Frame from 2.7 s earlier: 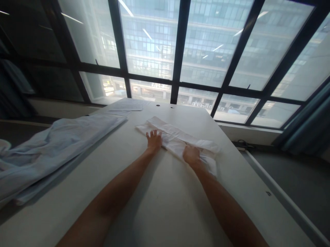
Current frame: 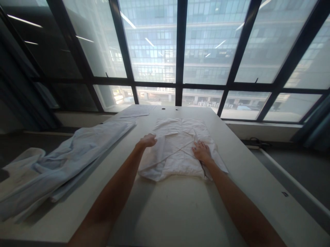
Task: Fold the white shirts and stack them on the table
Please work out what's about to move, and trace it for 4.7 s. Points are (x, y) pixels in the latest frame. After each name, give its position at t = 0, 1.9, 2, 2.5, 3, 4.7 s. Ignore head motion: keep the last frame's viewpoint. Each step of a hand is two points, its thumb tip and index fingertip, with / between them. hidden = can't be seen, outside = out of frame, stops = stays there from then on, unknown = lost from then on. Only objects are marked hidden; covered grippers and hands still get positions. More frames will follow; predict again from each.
white button-up shirt: (181, 148) (187, 137) (187, 135) (188, 136) (189, 137) (188, 142)
left hand: (159, 140)/(157, 137) (179, 148)/(176, 142) (177, 145)/(177, 141) (177, 148)/(177, 147) (186, 153)/(187, 156) (176, 145)/(175, 137)
right hand: (193, 148)/(195, 143) (194, 147)/(197, 145) (197, 145)/(199, 142) (198, 150)/(199, 151) (197, 148)/(195, 149) (198, 141)/(197, 140)

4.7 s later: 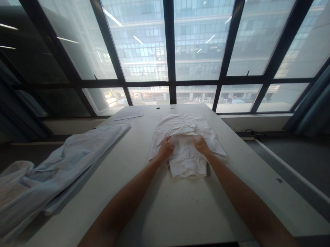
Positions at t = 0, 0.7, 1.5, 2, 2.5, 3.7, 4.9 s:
left hand: (173, 144)/(171, 136) (138, 133)/(133, 127) unknown
right hand: (194, 138)/(194, 137) (225, 133)/(237, 128) (204, 141)/(210, 141) (208, 141)/(210, 141) (221, 134)/(220, 135) (196, 146)/(198, 140) (204, 145)/(206, 139)

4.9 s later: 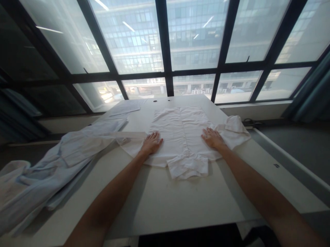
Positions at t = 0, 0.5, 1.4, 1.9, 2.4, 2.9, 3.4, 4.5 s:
right hand: (203, 136)/(204, 130) (202, 134)/(202, 129) (198, 137)/(198, 132) stops

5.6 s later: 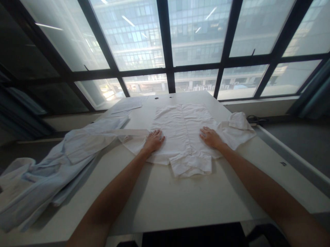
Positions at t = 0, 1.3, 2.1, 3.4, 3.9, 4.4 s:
white button-up shirt: (186, 134) (186, 135) (186, 135) (188, 144) (189, 146) (192, 157)
left hand: (164, 137)/(162, 131) (164, 137)/(161, 131) (165, 138)/(165, 132) (179, 129)/(178, 125) (163, 129)/(160, 125) (164, 135)/(161, 130)
right hand: (201, 135)/(200, 130) (201, 135)/(201, 129) (209, 130)/(210, 125) (188, 128)/(189, 123) (207, 126)/(208, 122) (212, 133)/(213, 128)

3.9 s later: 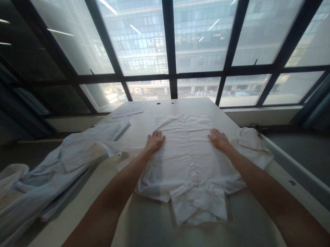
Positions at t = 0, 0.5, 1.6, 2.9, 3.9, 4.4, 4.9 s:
white button-up shirt: (190, 155) (193, 168) (193, 171) (194, 166) (194, 170) (191, 153) (188, 144)
left hand: (164, 136)/(161, 132) (164, 144)/(162, 138) (163, 134)/(161, 130) (177, 124)/(176, 120) (167, 183)/(168, 168) (167, 162)/(167, 152) (185, 151)/(185, 143)
right hand: (209, 135)/(211, 130) (215, 143)/(216, 137) (209, 134)/(211, 129) (194, 123)/(194, 119) (212, 167)/(210, 155) (206, 153)/(206, 145) (187, 149)/(186, 141)

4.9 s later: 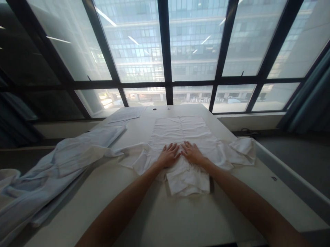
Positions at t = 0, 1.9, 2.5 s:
left hand: (180, 153)/(180, 146) (178, 153)/(180, 147) (185, 146)/(187, 142)
right hand: (182, 151)/(181, 144) (244, 145)/(243, 145) (210, 139)/(207, 136)

